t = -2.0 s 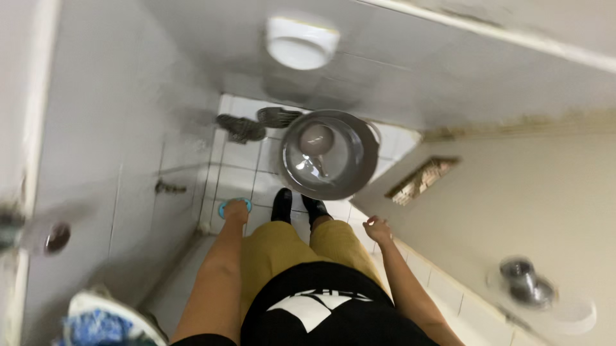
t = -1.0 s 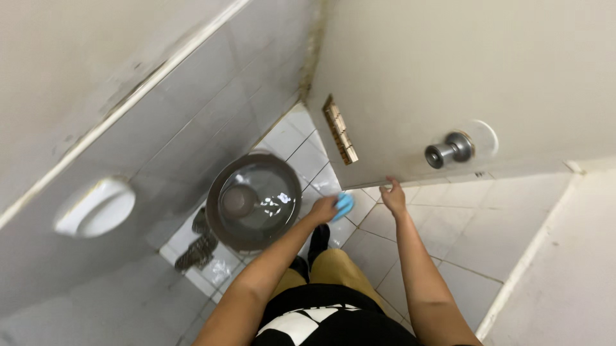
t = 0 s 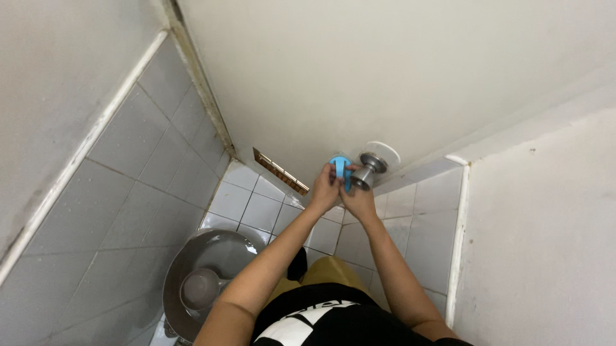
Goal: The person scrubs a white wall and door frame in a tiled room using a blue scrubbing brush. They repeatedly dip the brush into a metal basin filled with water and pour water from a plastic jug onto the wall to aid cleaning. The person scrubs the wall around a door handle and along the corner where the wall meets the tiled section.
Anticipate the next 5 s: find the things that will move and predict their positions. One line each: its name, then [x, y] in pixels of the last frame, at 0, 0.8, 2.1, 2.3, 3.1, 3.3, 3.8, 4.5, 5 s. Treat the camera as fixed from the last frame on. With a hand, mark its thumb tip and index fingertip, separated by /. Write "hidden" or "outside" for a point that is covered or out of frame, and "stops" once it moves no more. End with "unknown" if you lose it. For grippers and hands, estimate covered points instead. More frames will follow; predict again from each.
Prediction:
blue scrubbing brush: [341, 169] [394, 197] [384, 144] [426, 139] [349, 90] [374, 118] [320, 101] [298, 51] [240, 47]
white door with metal knob and vent: [351, 77] [351, 77] [332, 87] [333, 81] [339, 54] [341, 57] [342, 41] [346, 31] [341, 24]
left hand: [340, 177]/[338, 170] [370, 211]/[373, 200] [380, 175]/[364, 166] [379, 175]/[363, 166] [380, 172]/[366, 160] [381, 174]/[365, 163] [376, 169]/[365, 159] [374, 167]/[360, 153] [372, 170]/[365, 158]
right hand: [340, 182]/[349, 168] [392, 209]/[393, 205] [382, 158]/[385, 157] [423, 154]/[425, 153] [349, 109]/[355, 109] [374, 132]/[382, 135] [318, 115]/[325, 114] [303, 74]/[311, 80] [245, 63]/[251, 62]

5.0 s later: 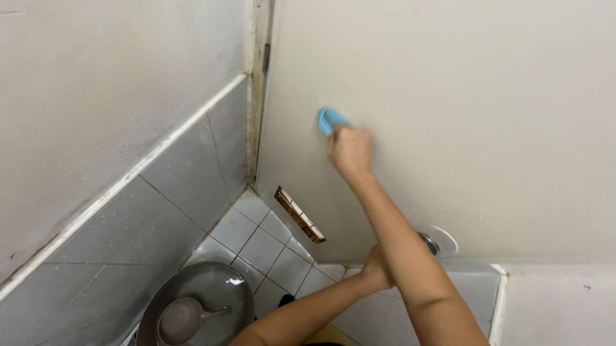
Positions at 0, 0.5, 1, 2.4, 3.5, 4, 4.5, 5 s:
blue scrubbing brush: [331, 120] [294, 81] [280, 98] [487, 259] [492, 265] [447, 238] [450, 235] [454, 272]
white door with metal knob and vent: [424, 130] [419, 118] [410, 126] [411, 167] [414, 182] [410, 183] [411, 184] [407, 188]
left hand: [415, 262]/[408, 247] [412, 265]/[404, 261] [397, 264]/[396, 245] [432, 273]/[446, 260] [438, 277]/[439, 269] [435, 274]/[432, 267] stops
right hand: [331, 133]/[336, 135] [292, 97]/[297, 99] [281, 109]/[287, 109] [483, 270]/[485, 273] [476, 276]/[472, 275] [441, 252]/[450, 256] [448, 248]/[453, 248] [445, 282]/[445, 288]

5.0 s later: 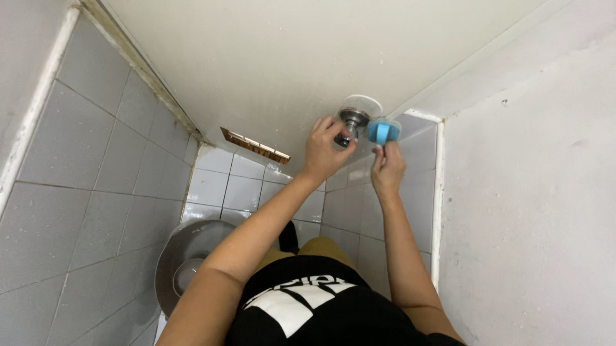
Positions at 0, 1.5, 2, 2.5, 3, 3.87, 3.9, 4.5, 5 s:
blue scrubbing brush: [383, 132] [313, 110] [315, 115] [237, 49] [294, 72] [108, 2] [116, 6] outside [264, 31]
white door with metal knob and vent: [294, 62] [309, 30] [298, 17] [312, 12] [319, 3] outside outside outside outside
left hand: [354, 139]/[345, 136] [320, 120]/[312, 116] [321, 120]/[315, 110] [236, 51]/[242, 50] [293, 78]/[289, 75] [101, 2]/[110, 5] [99, 1]/[110, 4] outside/[165, 3] [276, 41]/[265, 52]
right hand: [377, 145]/[379, 151] [363, 140]/[367, 128] [351, 121]/[349, 112] [349, 122]/[345, 115] [355, 120]/[348, 112] [357, 128]/[347, 119] [356, 128]/[346, 119] [359, 123]/[349, 114] [354, 125]/[346, 118]

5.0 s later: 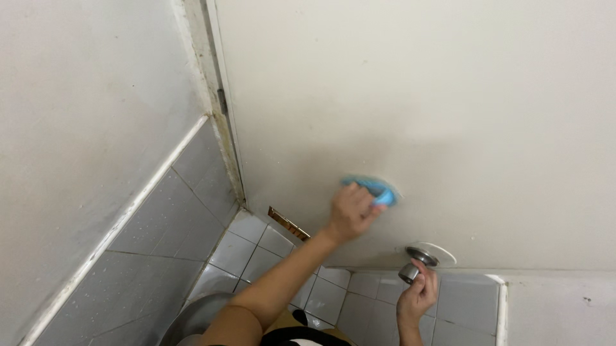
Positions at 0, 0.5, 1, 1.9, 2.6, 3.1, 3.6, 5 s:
blue scrubbing brush: [372, 190] [401, 218] [428, 226] [389, 180] [330, 146] [301, 124] [291, 127] [260, 131]
white door with metal knob and vent: [404, 130] [393, 129] [383, 136] [386, 144] [401, 136] stops
left hand: [383, 203]/[368, 204] [412, 229]/[396, 230] [445, 245]/[424, 244] [402, 188]/[393, 197] [328, 147]/[320, 149] [303, 129]/[300, 136] [286, 137]/[286, 124] [269, 252]/[275, 248]
right hand: [424, 274]/[414, 262] [422, 274]/[415, 261] [419, 278]/[415, 266] [412, 291]/[412, 279] [342, 196]/[343, 162] [331, 191]/[329, 159] [287, 149]/[292, 128] [261, 144]/[255, 132]

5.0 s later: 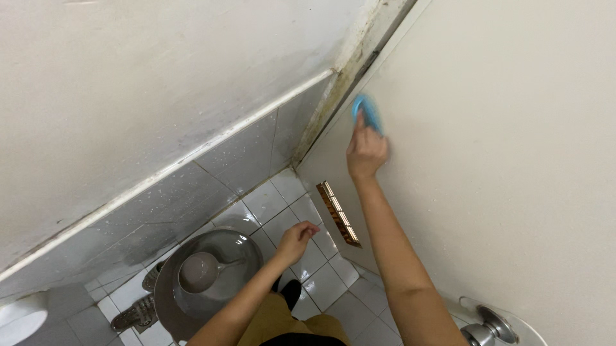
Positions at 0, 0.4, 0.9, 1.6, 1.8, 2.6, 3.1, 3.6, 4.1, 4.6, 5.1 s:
blue scrubbing brush: [367, 114] [352, 173] [394, 152] [454, 203] [410, 253] [448, 282] [403, 284] [338, 267] [333, 263] [339, 267] hidden
beige plastic water dipper: [199, 272] [199, 272] [199, 272] [199, 272] [199, 272] [199, 272] [199, 272] [199, 272] [199, 272] [219, 263] [290, 291]
left hand: [311, 230]/[318, 229] [318, 224]/[321, 221] [337, 238]/[339, 235] [355, 264]/[357, 259] [350, 270]/[351, 266] [347, 300]/[348, 295] [324, 316]/[320, 311] [254, 303]/[250, 300] [248, 258]/[249, 262] [231, 277]/[238, 275] [283, 320]/[273, 333]
right hand: [360, 127]/[363, 113] [350, 186]/[346, 170] [382, 165]/[386, 152] [440, 219]/[447, 207] [405, 264]/[404, 249] [435, 293]/[440, 289] [396, 287]/[398, 284] [332, 275]/[333, 265] [319, 268]/[323, 258] [325, 273]/[329, 265] [334, 265]/[322, 257]

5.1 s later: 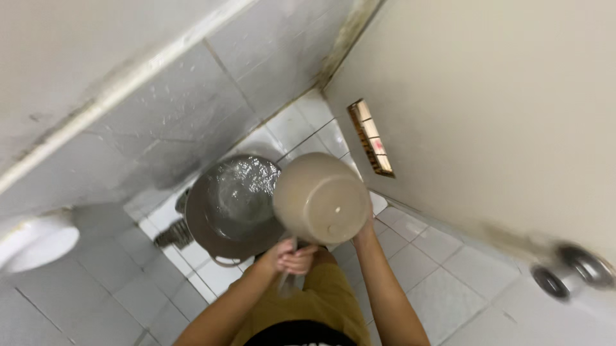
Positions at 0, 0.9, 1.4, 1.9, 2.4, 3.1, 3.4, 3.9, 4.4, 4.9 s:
beige plastic water dipper: [321, 199] [466, 253] [461, 228] [454, 235] [450, 238] [438, 243] [433, 235] [443, 230] [455, 241] [464, 252]
right hand: [364, 188]/[349, 181] [471, 220]/[442, 203] [440, 187]/[414, 174] [432, 200]/[408, 189] [428, 198]/[404, 189] [422, 203]/[399, 195] [417, 196]/[395, 189] [422, 192]/[401, 184] [428, 207]/[409, 198] [435, 219]/[417, 209]

